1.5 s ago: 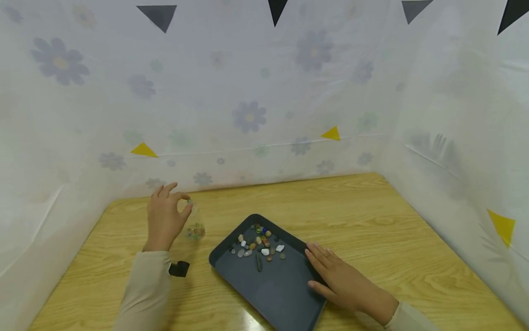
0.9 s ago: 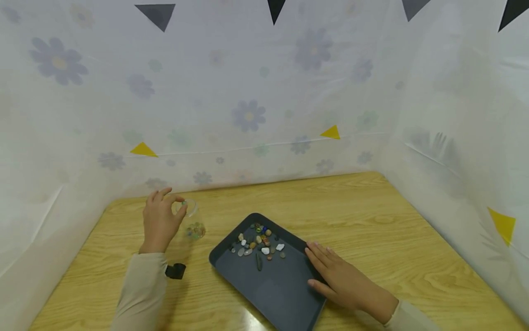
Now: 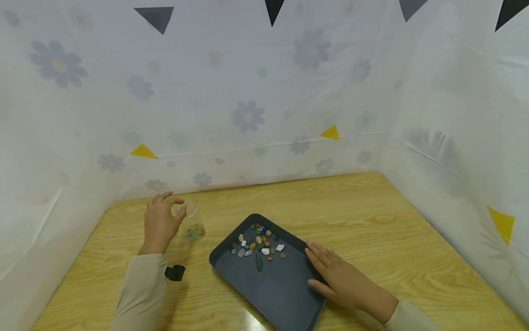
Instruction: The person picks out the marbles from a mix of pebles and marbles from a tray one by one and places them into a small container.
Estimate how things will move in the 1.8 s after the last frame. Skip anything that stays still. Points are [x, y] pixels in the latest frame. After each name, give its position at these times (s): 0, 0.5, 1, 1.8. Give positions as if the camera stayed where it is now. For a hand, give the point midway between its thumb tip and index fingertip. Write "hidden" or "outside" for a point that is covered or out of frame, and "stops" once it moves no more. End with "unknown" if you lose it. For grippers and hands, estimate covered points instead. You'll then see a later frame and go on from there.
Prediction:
left hand: [187, 205] [187, 205] [200, 199] [254, 204]

